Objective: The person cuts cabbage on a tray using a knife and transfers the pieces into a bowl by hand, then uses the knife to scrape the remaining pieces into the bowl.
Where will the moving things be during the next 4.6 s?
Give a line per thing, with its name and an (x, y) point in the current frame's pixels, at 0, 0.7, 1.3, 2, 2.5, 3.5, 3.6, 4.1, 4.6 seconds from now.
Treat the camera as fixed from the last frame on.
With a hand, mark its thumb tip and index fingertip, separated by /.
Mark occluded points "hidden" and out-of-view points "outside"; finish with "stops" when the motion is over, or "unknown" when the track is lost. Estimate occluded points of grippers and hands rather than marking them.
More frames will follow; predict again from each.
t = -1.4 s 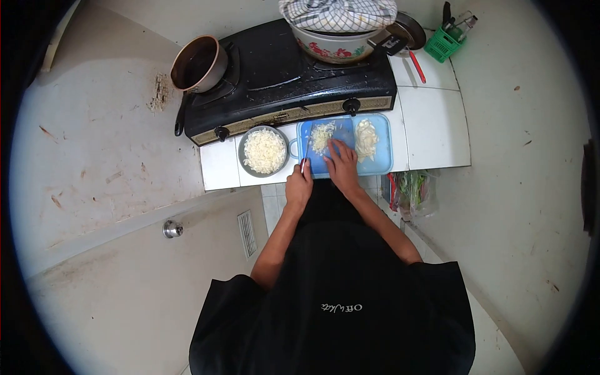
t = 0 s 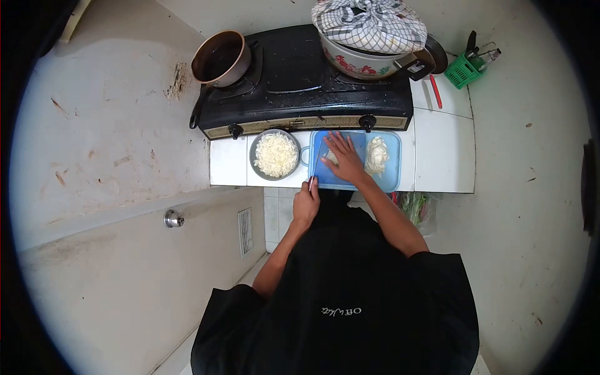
red-handled kitchen knife: (316, 166) (313, 160) (263, 161) (259, 162) (314, 159) (339, 152) (338, 152) (336, 153) (344, 155)
handful of finely chopped cabbage: (332, 153) (352, 147) (273, 150) hidden hidden hidden hidden hidden hidden
left hand: (315, 181)/(311, 187) (309, 177)/(305, 184) (264, 178)/(269, 185) (259, 179)/(265, 187) (303, 178)/(302, 184) (324, 167)/(321, 156) (323, 166)/(320, 154) (320, 168)/(318, 156) (337, 181)/(340, 172)
right hand: (324, 158)/(326, 138) (346, 143)/(344, 134) (272, 149)/(268, 140) (265, 164)/(261, 159) (341, 167)/(342, 155) (274, 151)/(269, 149) (272, 153)/(268, 150) (262, 159)/(262, 156) (324, 161)/(326, 159)

